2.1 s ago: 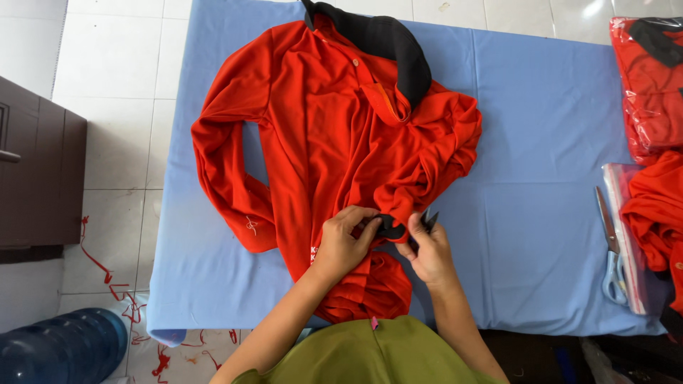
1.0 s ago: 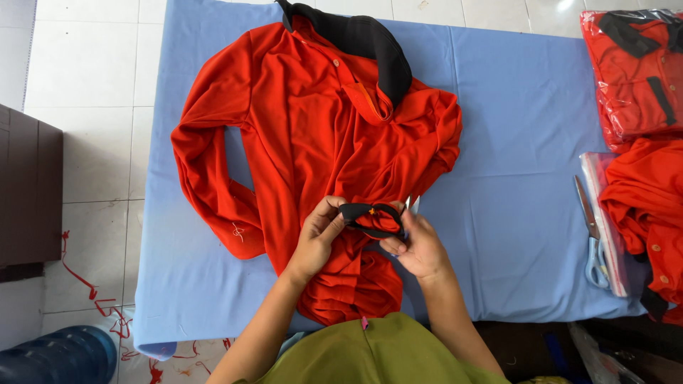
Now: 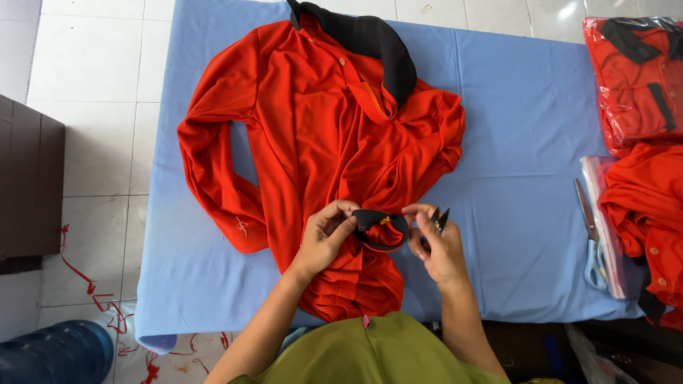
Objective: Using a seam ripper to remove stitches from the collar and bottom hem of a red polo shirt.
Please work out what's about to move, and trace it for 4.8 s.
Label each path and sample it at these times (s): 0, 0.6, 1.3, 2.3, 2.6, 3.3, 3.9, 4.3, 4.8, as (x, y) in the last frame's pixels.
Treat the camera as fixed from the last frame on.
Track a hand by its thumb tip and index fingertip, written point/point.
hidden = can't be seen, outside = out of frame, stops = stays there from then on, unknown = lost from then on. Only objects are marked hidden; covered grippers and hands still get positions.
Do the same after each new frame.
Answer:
red long-sleeved polo shirt with black collar: (335, 158) (335, 163) (334, 167) (335, 168) (335, 168) (335, 169) (332, 173) (333, 168) (331, 165)
small black thread snips: (439, 221) (549, 235) (362, 241) (363, 243) (363, 243) (362, 245) (364, 246) (322, 230) (253, 207)
left hand: (362, 224)/(366, 220) (267, 225)/(255, 209) (170, 246)/(173, 245) (213, 226)/(212, 222) (217, 216)/(218, 214) outside (223, 239)/(209, 229) (218, 234)/(213, 236) (166, 272)/(164, 271)
right hand: (422, 219)/(409, 218) (521, 219)/(529, 212) (350, 250)/(366, 251) (351, 241)/(364, 253) (351, 242)/(364, 252) (353, 242)/(362, 252) (351, 246)/(362, 255) (296, 237)/(297, 235) (241, 221)/(251, 230)

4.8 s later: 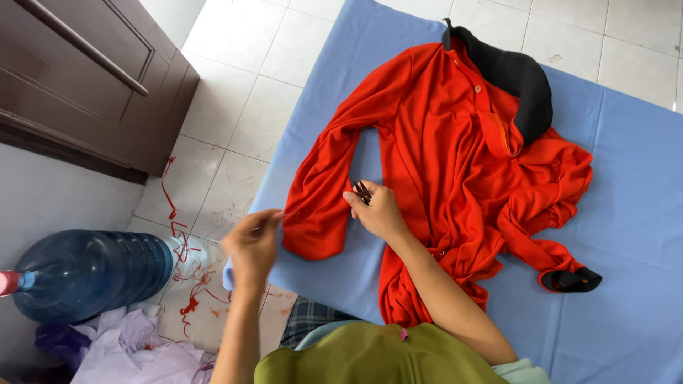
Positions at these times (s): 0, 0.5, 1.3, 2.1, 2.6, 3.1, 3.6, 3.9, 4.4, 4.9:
red long-sleeved polo shirt with black collar: (450, 179) (449, 177) (448, 177) (448, 184) (458, 183) (459, 185) (458, 186) (459, 185) (468, 190) (458, 194)
small black thread snips: (362, 193) (361, 196) (363, 200) (375, 214) (388, 203) (380, 215) (382, 213) (382, 213) (393, 253) (514, 242)
left hand: (278, 222)/(277, 220) (174, 280)/(155, 268) (169, 274)/(153, 285) (322, 221)/(331, 223) (345, 235)/(336, 219) (344, 242)/(323, 211) (316, 236)/(322, 236) (197, 243)/(224, 250) (300, 249)/(291, 221) (403, 228)/(387, 229)
right hand: (347, 202)/(353, 213) (344, 205)/(361, 215) (349, 208)/(357, 204) (349, 221)/(354, 229) (373, 217)/(369, 211) (357, 215)/(354, 217) (362, 213)/(368, 235) (364, 212)/(375, 234) (366, 256)/(360, 242) (490, 238)/(498, 242)

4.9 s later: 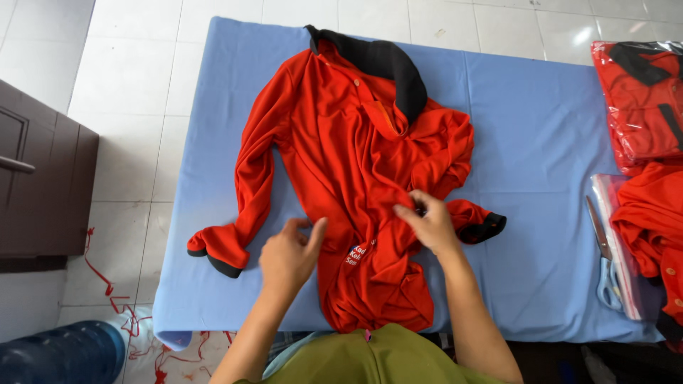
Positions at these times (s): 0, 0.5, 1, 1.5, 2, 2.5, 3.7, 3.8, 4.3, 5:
red long-sleeved polo shirt with black collar: (357, 179) (401, 133) (391, 113) (382, 158) (370, 172) (367, 172) (363, 177) (363, 177) (356, 179) (354, 175)
small black thread snips: (420, 208) (632, 137) (592, 195) (554, 250) (392, 242) (401, 242) (358, 270) (331, 267) (292, 259) (292, 249)
left hand: (317, 227)/(306, 232) (255, 73)/(264, 75) (313, 161)/(301, 140) (222, 236)/(231, 233) (281, 246)/(283, 231) (267, 247)/(259, 240) (204, 273)/(202, 272) (207, 276)/(202, 273) (251, 262)/(250, 263) (197, 285)/(202, 299)
right hand: (400, 210)/(408, 212) (604, 120)/(609, 127) (458, 196)/(485, 170) (528, 255)/(527, 249) (375, 247)/(372, 234) (378, 246)/(379, 245) (337, 274)/(335, 275) (311, 271)/(309, 272) (274, 261)/(277, 256) (271, 254)/(269, 256)

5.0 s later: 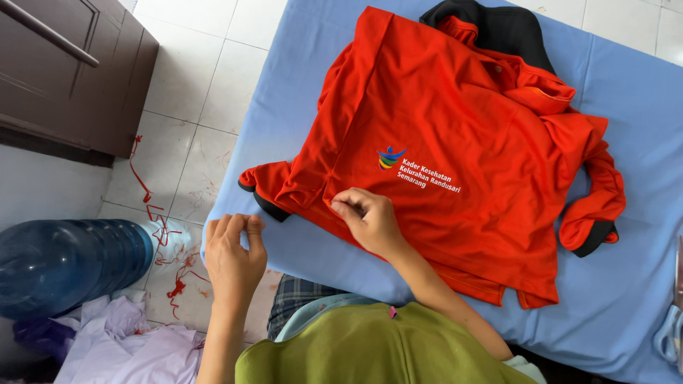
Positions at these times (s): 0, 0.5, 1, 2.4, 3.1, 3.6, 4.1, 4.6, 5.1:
red long-sleeved polo shirt with black collar: (448, 149) (456, 152) (458, 152) (461, 152) (463, 153) (459, 154) (459, 154) (456, 154) (464, 152)
small black thread snips: (357, 210) (385, 196) (396, 190) (380, 193) (376, 192) (387, 188) (359, 207) (420, 163) (423, 168)
left hand: (258, 222)/(260, 236) (348, 208)/(350, 198) (344, 181)/(349, 183) (346, 185)/(353, 196) (351, 191)/(358, 201) (339, 201)/(347, 213) (266, 217)/(265, 204) (331, 184)/(341, 197) (337, 185)/(345, 169)
right hand: (335, 210)/(333, 211) (362, 199)/(354, 209) (369, 198)/(365, 192) (375, 201)/(377, 199) (369, 202)/(378, 196) (378, 190)/(385, 199) (350, 203)/(352, 185) (397, 164)/(395, 160) (391, 165)/(394, 155)

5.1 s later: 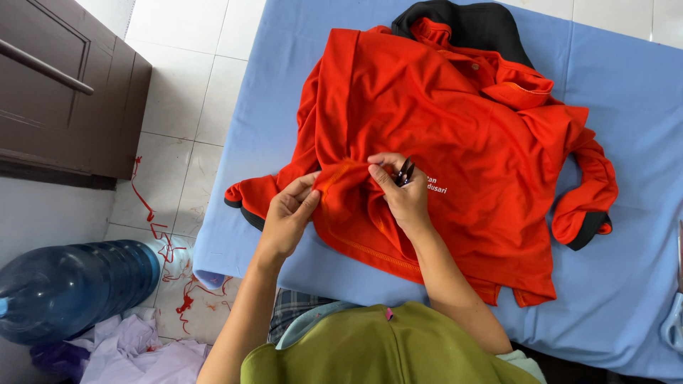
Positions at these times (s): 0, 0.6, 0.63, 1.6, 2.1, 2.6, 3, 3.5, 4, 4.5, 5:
red long-sleeved polo shirt with black collar: (443, 155) (442, 156) (442, 156) (429, 155) (452, 166) (464, 156) (456, 152) (439, 141) (429, 136) stops
small black thread snips: (403, 174) (406, 173) (406, 173) (576, 294) (634, 270) (615, 251) (594, 240) (471, 201) (446, 220) (426, 196) (434, 200)
left hand: (318, 197)/(326, 180) (343, 232)/(331, 201) (339, 231)/(329, 204) unknown
right hand: (371, 174)/(373, 162) (372, 175)/(377, 164) (372, 176)/(377, 164) (546, 295)/(560, 296) (597, 269)/(587, 256) (582, 247)/(573, 250) (555, 236)/(558, 253) (449, 206)/(433, 197) (420, 226)/(419, 207) (405, 205)/(411, 205) (410, 193)/(409, 203)

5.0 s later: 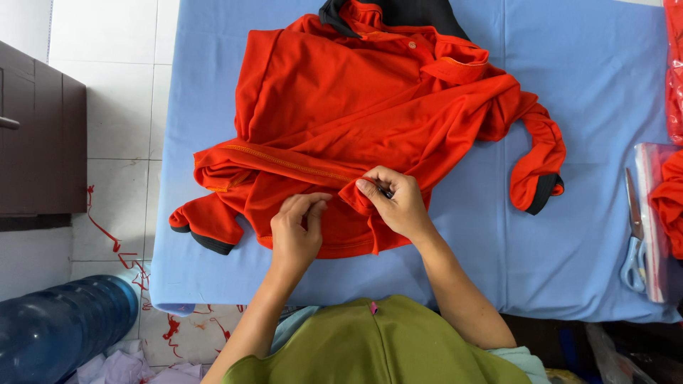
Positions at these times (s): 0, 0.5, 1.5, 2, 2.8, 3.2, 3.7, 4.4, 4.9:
small black thread snips: (383, 190) (384, 179) (383, 164) (360, 195) (344, 193) (342, 195) (375, 188) (387, 182) (387, 213)
left hand: (321, 207)/(330, 203) (350, 202)/(349, 203) (318, 209)/(317, 207) (324, 196)/(322, 198) (323, 197)/(323, 203) (325, 200)/(323, 206) (297, 215)/(302, 220) (330, 227)/(331, 219) (338, 200)/(338, 203)
right hand: (358, 187)/(359, 198) (364, 195)/(363, 180) (359, 173)/(372, 167) (346, 200)/(347, 191) (344, 207)/(350, 199) (344, 209)/(349, 200) (369, 197)/(366, 195) (384, 193)/(376, 191) (378, 220)/(377, 217)

